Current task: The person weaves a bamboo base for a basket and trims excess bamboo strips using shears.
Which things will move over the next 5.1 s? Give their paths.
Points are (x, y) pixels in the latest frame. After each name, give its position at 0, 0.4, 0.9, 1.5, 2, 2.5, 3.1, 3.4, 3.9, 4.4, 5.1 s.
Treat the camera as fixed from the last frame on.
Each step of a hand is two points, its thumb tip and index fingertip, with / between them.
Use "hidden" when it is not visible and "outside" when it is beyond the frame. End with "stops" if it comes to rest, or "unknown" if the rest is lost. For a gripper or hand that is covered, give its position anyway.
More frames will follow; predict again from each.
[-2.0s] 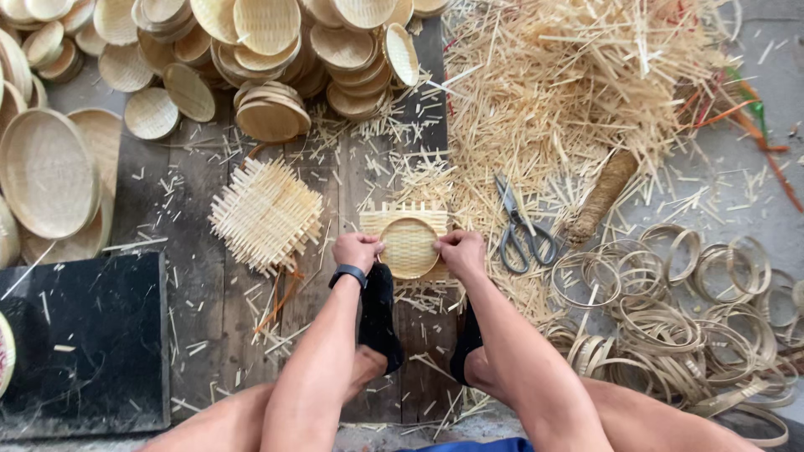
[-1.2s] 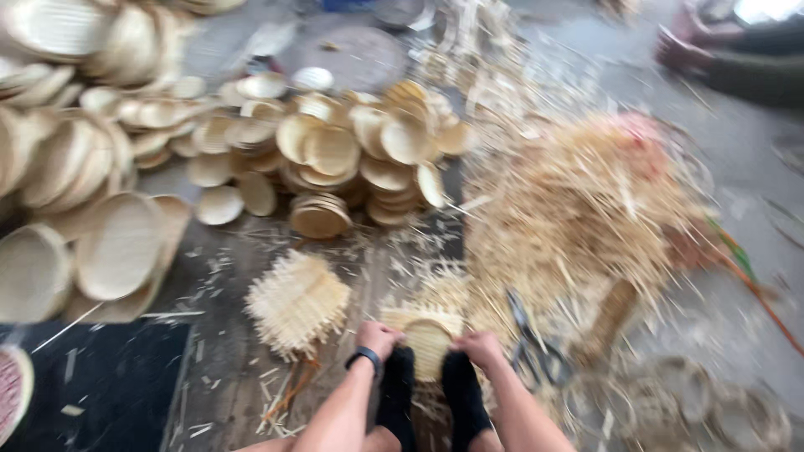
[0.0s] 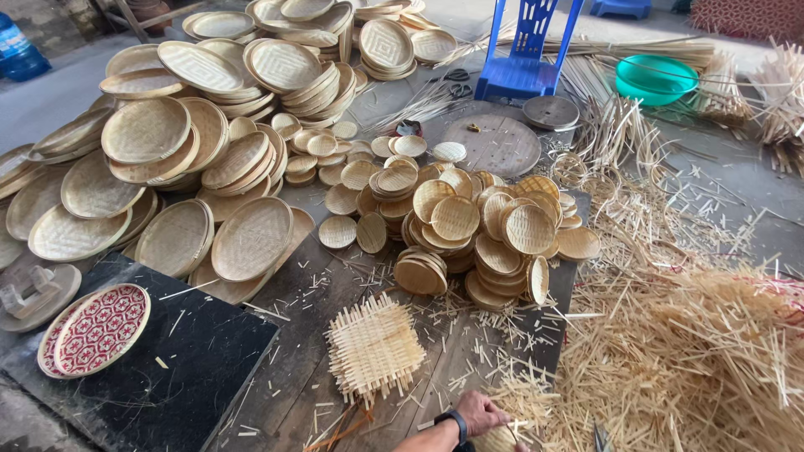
large metal shears: (601, 437) (601, 437) (601, 437) outside (557, 432) (563, 439) (567, 440) (564, 439) (562, 442) (560, 437) (552, 443)
woven bamboo basket base: (500, 439) outside (495, 420) (504, 394) (503, 398) (508, 408) (505, 413) (504, 417) (506, 416) (502, 419) (500, 420)
wooden disc with block handle: hidden hidden (502, 433) (512, 404) (505, 408) (509, 413) (506, 416) (505, 418) stops
left hand: (509, 421)/(500, 422) (512, 421)/(506, 415) outside (502, 421)/(514, 394) (512, 428)/(510, 403) (509, 430)/(511, 401) (517, 439)/(518, 404) (508, 434)/(508, 398) (515, 442)/(520, 409) (505, 437)/(506, 408) (501, 436)/(508, 403)
right hand: (497, 429)/(501, 431) (539, 436)/(542, 435) outside outside outside outside outside outside outside outside outside

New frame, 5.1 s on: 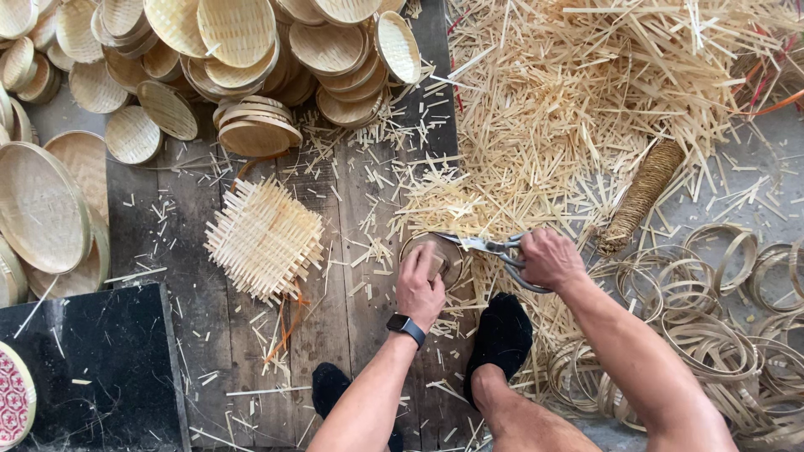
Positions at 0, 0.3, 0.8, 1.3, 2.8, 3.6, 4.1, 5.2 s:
large metal shears: (492, 250) (479, 246) (479, 250) (518, 226) (536, 227) stops
woven bamboo basket base: (431, 261) (436, 263) (436, 264) (430, 263) (446, 261) (251, 11) outside outside
wooden disc with block handle: (432, 261) (436, 264) (438, 267) (430, 263) (466, 275) (467, 284) (432, 269) hidden
square woven bamboo mat: (265, 237) (265, 237) (265, 237) (265, 237) (265, 237) (265, 237) (265, 237) (405, 252)
left hand: (437, 274)/(432, 241) (437, 278)/(439, 251) (421, 276)/(444, 261) (414, 250)/(401, 240) (450, 265)/(445, 258) (322, 183)/(344, 191) (401, 258)/(393, 250) (361, 259)/(349, 244)
right hand: (519, 252)/(534, 248) (504, 257)/(521, 237) (501, 265)/(524, 251) (529, 258)/(551, 233) (456, 282)/(468, 272) (487, 285)/(473, 275) (455, 271)/(449, 268) (483, 254)/(465, 251)

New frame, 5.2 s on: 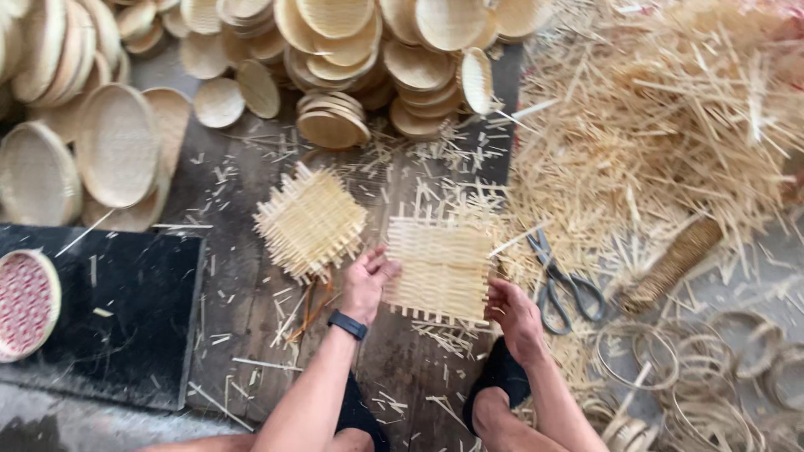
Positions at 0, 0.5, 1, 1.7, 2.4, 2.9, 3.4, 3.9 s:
square woven bamboo mat: (438, 267) (469, 286) (475, 296) (473, 298) (466, 299) (450, 272) (452, 282) (454, 296)
left hand: (394, 265)/(385, 248) (451, 280)/(468, 252) (460, 289)/(485, 249) (463, 281)/(485, 263) (467, 263)/(480, 259) (421, 293)/(404, 282) (421, 278)/(416, 268) (435, 267)/(454, 243)
right hand: (511, 288)/(493, 282) (498, 297)/(502, 276) (495, 300)/(513, 274) (496, 299)/(505, 269) (489, 298)/(493, 267) (479, 274)/(484, 273) (481, 291)/(488, 291) (470, 299)/(492, 248)

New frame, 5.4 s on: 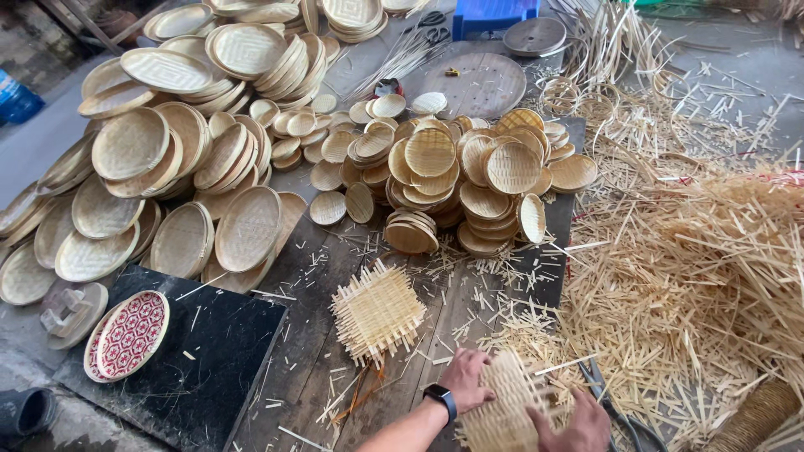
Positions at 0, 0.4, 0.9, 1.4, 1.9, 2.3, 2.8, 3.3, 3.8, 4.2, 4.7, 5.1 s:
square woven bamboo mat: (505, 407) (502, 390) (492, 379) (494, 377) (493, 383) (501, 391) (509, 390) stops
thin bamboo hoop: hidden hidden hidden hidden hidden hidden hidden hidden hidden outside (742, 449) outside
left hand: (495, 398)/(487, 362) (474, 381)/(461, 360) (461, 372)/(455, 362) (463, 377)/(456, 367) (463, 377)/(454, 368) (463, 382)/(461, 372) (439, 341)/(421, 325) (410, 326)/(393, 308) (414, 322)/(402, 310) (491, 324)/(485, 311) (595, 380)/(608, 345) (534, 372)/(554, 386)
right hand: (530, 407)/(572, 381) (523, 403)/(529, 399) (512, 391)/(523, 385) (518, 391)/(531, 391) (518, 393)/(533, 395) (528, 400)/(535, 402) outside outside outside outside outside (582, 436)/(593, 402)

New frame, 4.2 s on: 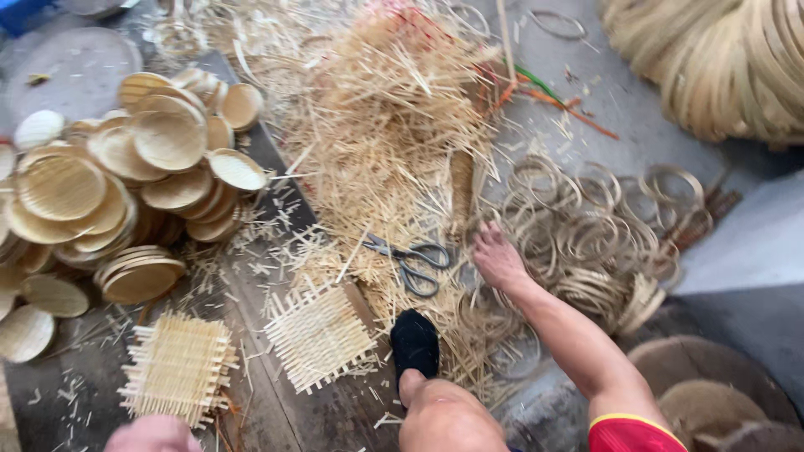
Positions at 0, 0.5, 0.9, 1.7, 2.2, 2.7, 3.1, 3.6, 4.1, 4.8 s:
thin bamboo hoop: (484, 245) (408, 257) (309, 418) outside (324, 433) (242, 364) (284, 387) (292, 371) (310, 344) (340, 327)
left hand: (174, 375)/(153, 373) (279, 328)/(274, 288) (239, 373)/(267, 361) (165, 376)/(230, 419) (201, 363)/(248, 405) (164, 369)/(190, 361) (236, 353)/(247, 368) (247, 335)/(259, 355) (264, 340)/(267, 341) (321, 340)/(313, 339)
right hand: (480, 257)/(477, 250) (441, 227)/(435, 241) (275, 400)/(258, 369) (240, 436)/(197, 438) (278, 391)/(269, 388) (268, 309)/(263, 325) (276, 324)/(285, 349) (288, 309)/(320, 329) (328, 314)/(332, 309) (356, 311)/(360, 306)

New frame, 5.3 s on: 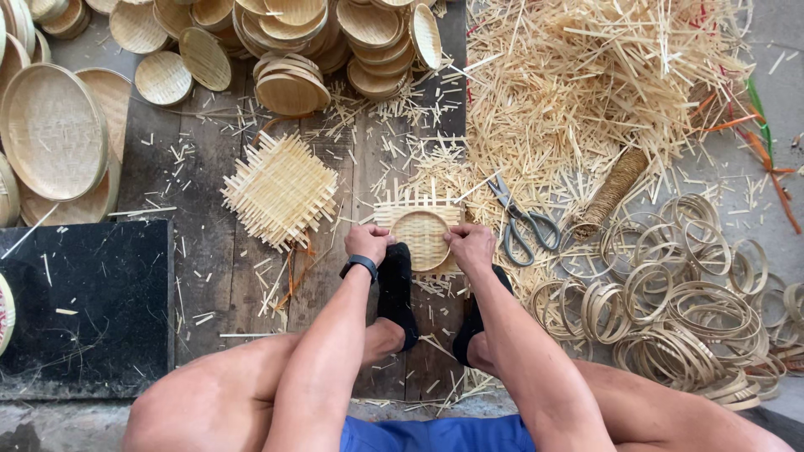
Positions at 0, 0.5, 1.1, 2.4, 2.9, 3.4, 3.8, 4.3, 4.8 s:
large metal shears: (521, 220) (521, 220) (521, 220) (521, 220) (521, 220) (521, 220) (504, 227) (500, 241) (475, 235)
wooden disc with block handle: hidden hidden hidden hidden hidden (428, 225) (413, 230) (423, 226) (422, 225)
thin bamboo hoop: (420, 240) (417, 239) (429, 233) (420, 236) (414, 242) (431, 226) (413, 230) (423, 226) (422, 225)
left hand: (391, 238)/(385, 232) (388, 239)/(383, 232) (430, 206)/(426, 200) (403, 205)/(392, 206) (392, 226)/(391, 227) (411, 246)/(417, 239) (424, 248)/(408, 212) (410, 236)/(429, 212) (425, 241)/(418, 211)
right hand: (446, 235)/(452, 230) (443, 235)/(451, 231) (421, 251)/(418, 270) (420, 188)/(419, 203) (416, 193)/(421, 196) (563, 245)/(567, 248) (515, 259)/(528, 237) (492, 257)/(510, 253) (501, 239)/(507, 238)

